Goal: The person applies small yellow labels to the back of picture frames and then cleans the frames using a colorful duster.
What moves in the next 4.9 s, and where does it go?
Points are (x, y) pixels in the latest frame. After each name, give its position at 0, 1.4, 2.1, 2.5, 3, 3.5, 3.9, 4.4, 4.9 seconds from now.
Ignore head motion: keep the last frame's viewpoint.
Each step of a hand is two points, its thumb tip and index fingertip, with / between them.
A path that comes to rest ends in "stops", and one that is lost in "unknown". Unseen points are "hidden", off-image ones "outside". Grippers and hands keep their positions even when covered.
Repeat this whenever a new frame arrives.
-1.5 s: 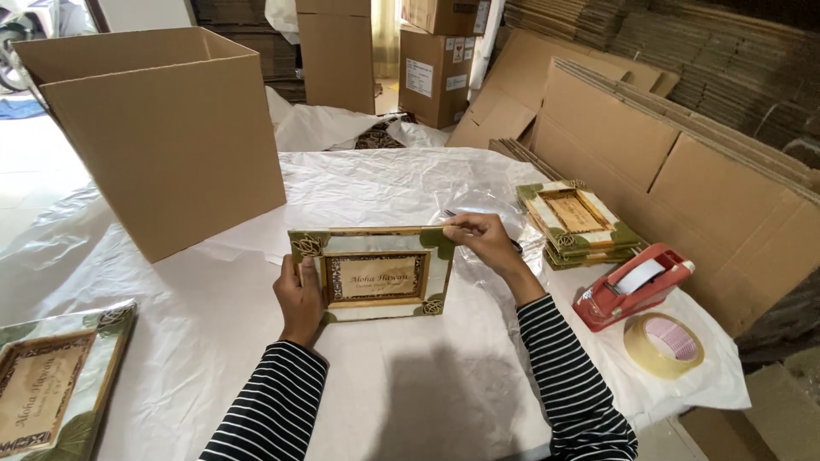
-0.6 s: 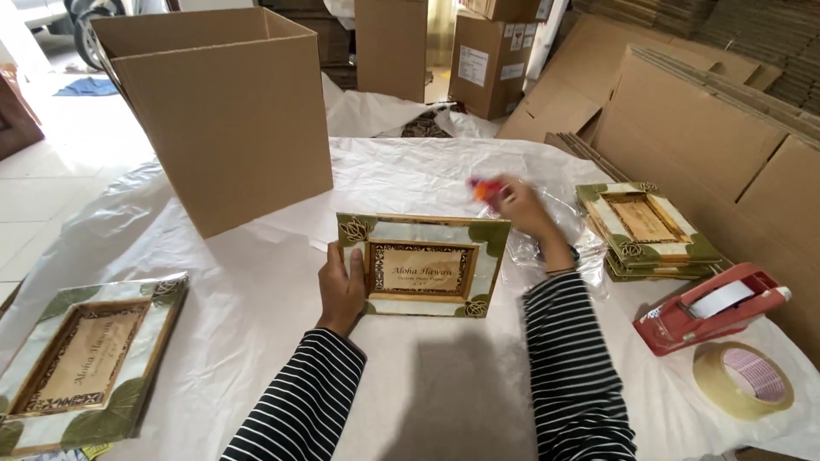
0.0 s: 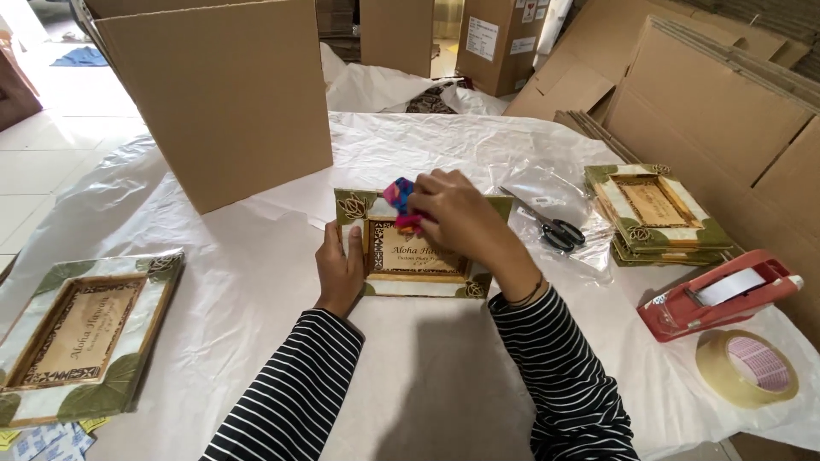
colorful cloth duster: (405, 205) (464, 201) (442, 204) (393, 204) (447, 168) (362, 199) (421, 170) (416, 211) (484, 196)
right hand: (417, 222)/(411, 213) (460, 214)/(461, 202) (440, 217)/(441, 206) (400, 212)/(392, 203) (450, 189)/(453, 176) (379, 220)/(370, 212) (430, 176)/(426, 172) (420, 208)/(418, 202) (491, 208)/(478, 189)

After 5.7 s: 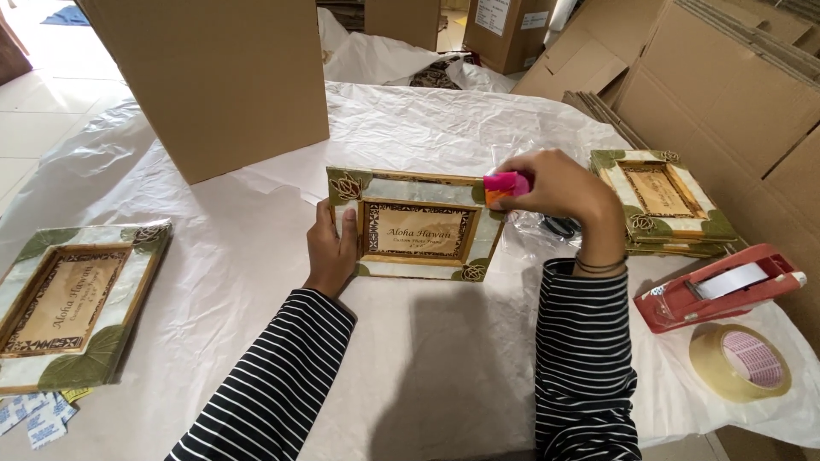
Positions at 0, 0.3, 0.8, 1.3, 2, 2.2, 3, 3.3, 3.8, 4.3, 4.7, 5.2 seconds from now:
green and white picture frame: (415, 227) (415, 226) (416, 225) (416, 225) (416, 225) (414, 227) (407, 207) stops
colorful cloth duster: (505, 188) (511, 188) (521, 167) (500, 157) (461, 174) (468, 177) (451, 138) (376, 175) (353, 233) (364, 260) (385, 208) (368, 239)
left hand: (350, 210)/(345, 199) (351, 210)/(346, 199) (351, 209)/(346, 198) (352, 208)/(347, 197) (351, 211)/(346, 198) (349, 210)/(347, 198) (344, 209)/(339, 193) (337, 212)/(335, 188) (344, 226)/(335, 190) (352, 214)/(332, 190) (357, 217)/(335, 193) (370, 220)/(333, 194)
right hand: (496, 210)/(493, 184) (498, 202)/(501, 197) (524, 172)/(516, 157) (495, 176)/(483, 176) (460, 189)/(448, 170) (468, 196)/(458, 174) (457, 161)/(439, 137) (384, 185)/(377, 163) (348, 253)/(358, 246) (365, 267)/(366, 259) (394, 217)/(391, 211) (372, 249)/(372, 251)

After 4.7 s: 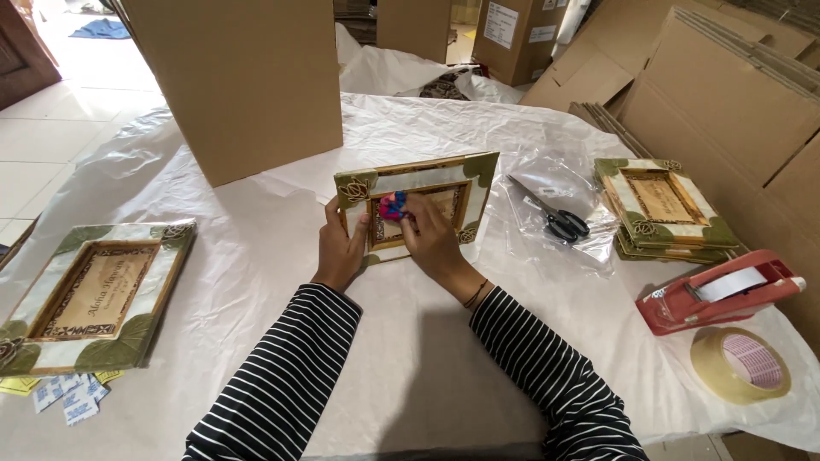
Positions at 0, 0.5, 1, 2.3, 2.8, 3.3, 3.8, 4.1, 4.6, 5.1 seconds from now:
colorful cloth duster: (393, 206) (377, 236) (400, 207) (420, 216) (441, 192) (428, 216) (384, 229) (395, 206) (456, 184) (441, 215)
left hand: (367, 214)/(348, 192) (379, 217)/(346, 194) (385, 219)/(350, 195) (385, 221)/(351, 197) (388, 220)/(351, 197) (370, 216)/(350, 196) (370, 217)/(351, 195) (372, 218)/(353, 198) stops
right hand: (401, 216)/(399, 209) (380, 245)/(381, 247) (403, 215)/(407, 222) (416, 231)/(422, 232) (438, 203)/(446, 203) (423, 233)/(427, 230) (381, 246)/(381, 243) (395, 224)/(394, 217) (449, 201)/(455, 199) (438, 226)/(442, 225)

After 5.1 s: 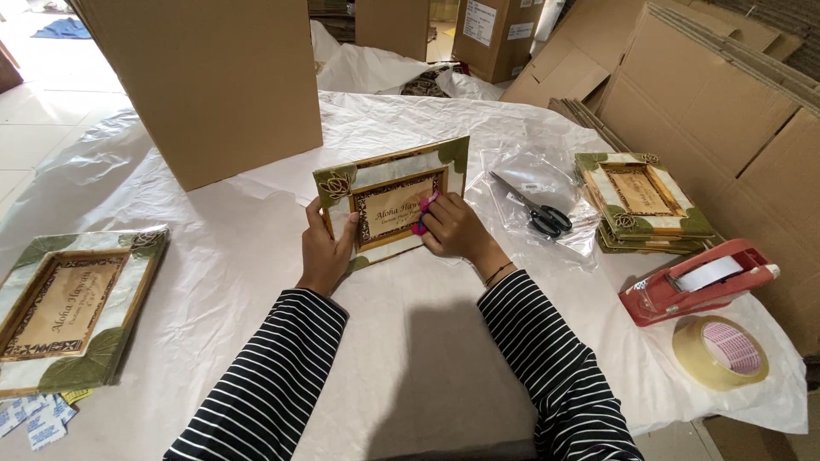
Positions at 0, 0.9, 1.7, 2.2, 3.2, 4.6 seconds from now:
green and white picture frame: (396, 204) (395, 202) (380, 205) (377, 212) stops
colorful cloth duster: (425, 214) (456, 193) (455, 188) (445, 211) (451, 199) (434, 196)
left hand: (359, 214)/(331, 196) (367, 219)/(329, 197) (338, 195)/(314, 186) (327, 199)/(308, 191) stops
right hand: (422, 225)/(427, 224) (465, 194)/(461, 192) (456, 183)/(463, 168) (439, 199)/(440, 206) (430, 242)/(444, 200) (407, 225)/(442, 180)

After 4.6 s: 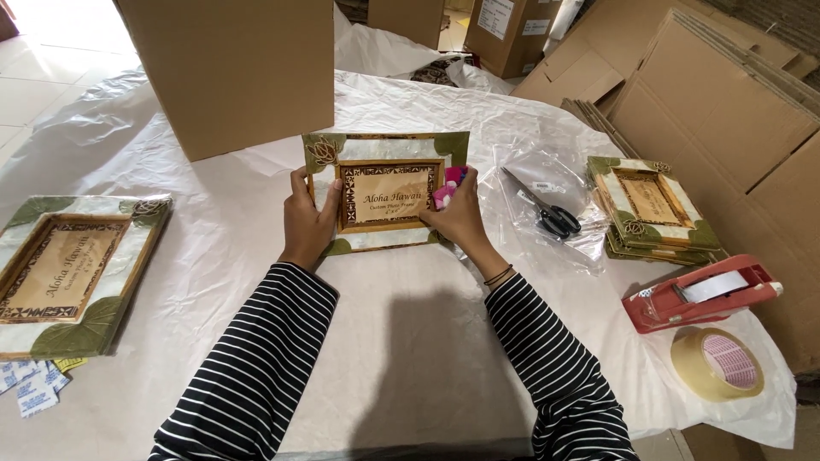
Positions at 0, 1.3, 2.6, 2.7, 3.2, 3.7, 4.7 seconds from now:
right hand: (420, 215)/(458, 172) (420, 209)/(465, 169) (436, 214)/(452, 174) (433, 216)/(449, 175) (434, 221)/(452, 176) (423, 217)/(448, 180) (446, 191)/(451, 176)

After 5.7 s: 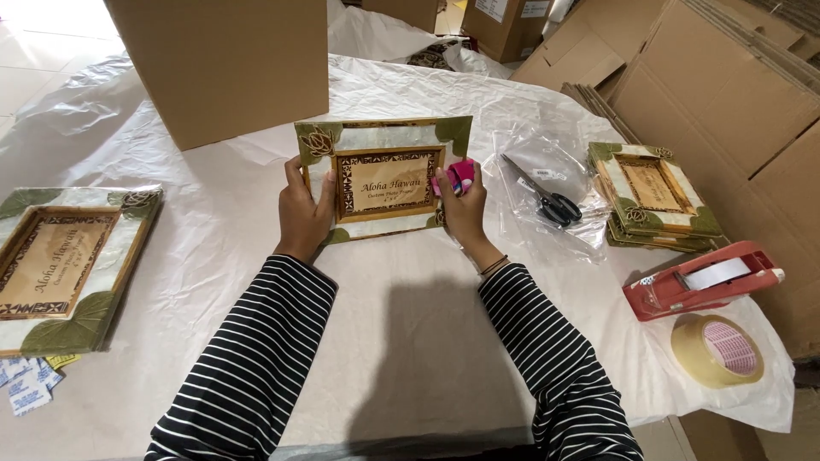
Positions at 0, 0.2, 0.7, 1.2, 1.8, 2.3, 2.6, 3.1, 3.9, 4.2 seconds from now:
colorful cloth duster: (455, 178) (456, 178) (454, 183) (468, 178) (387, 220) (363, 223) (382, 216) (403, 216) hidden hidden
right hand: (439, 174)/(451, 170) (436, 174)/(448, 173) (433, 184)/(452, 163) (462, 172)/(470, 159) (385, 223)/(380, 214) (369, 231)/(364, 220) (386, 222)/(382, 213) (407, 218)/(405, 210) (383, 235)/(387, 230) (398, 230)/(402, 225)

